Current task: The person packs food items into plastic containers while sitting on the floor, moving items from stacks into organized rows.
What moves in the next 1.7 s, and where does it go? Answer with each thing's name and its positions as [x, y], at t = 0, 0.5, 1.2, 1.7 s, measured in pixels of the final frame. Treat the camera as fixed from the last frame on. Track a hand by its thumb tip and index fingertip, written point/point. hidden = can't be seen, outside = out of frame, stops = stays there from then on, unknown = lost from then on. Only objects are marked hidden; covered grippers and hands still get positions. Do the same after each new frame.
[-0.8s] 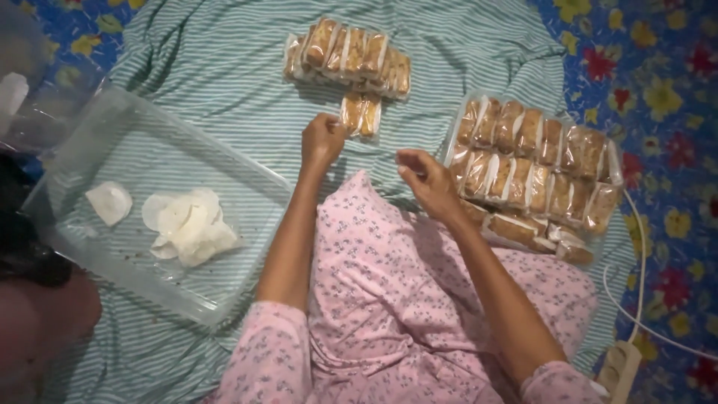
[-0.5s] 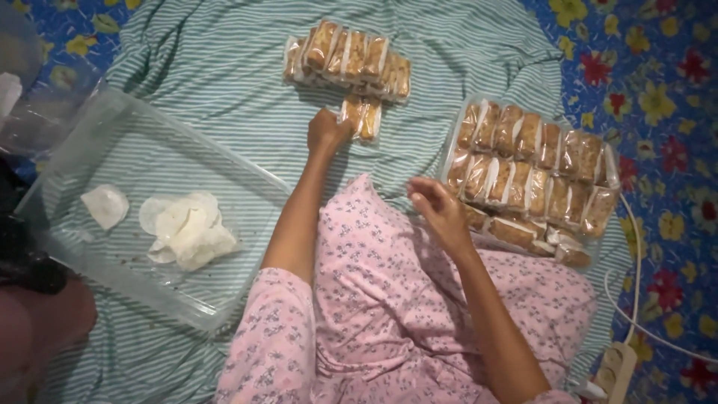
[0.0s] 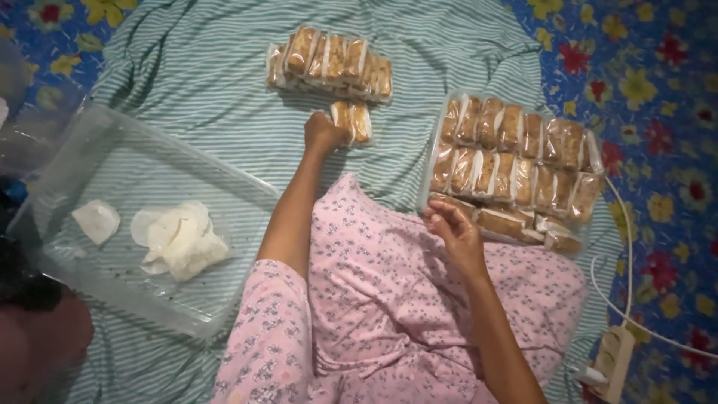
plastic-wrapped golden cake slice: [342, 121] [402, 121] [522, 225] [532, 230]
left hand: [345, 138]/[332, 129] [402, 135]/[387, 121] [513, 237]/[510, 221] [517, 241]/[514, 222]
right hand: [434, 218]/[433, 201] [458, 229]/[456, 211] [522, 228]/[520, 223] [533, 228]/[533, 223]

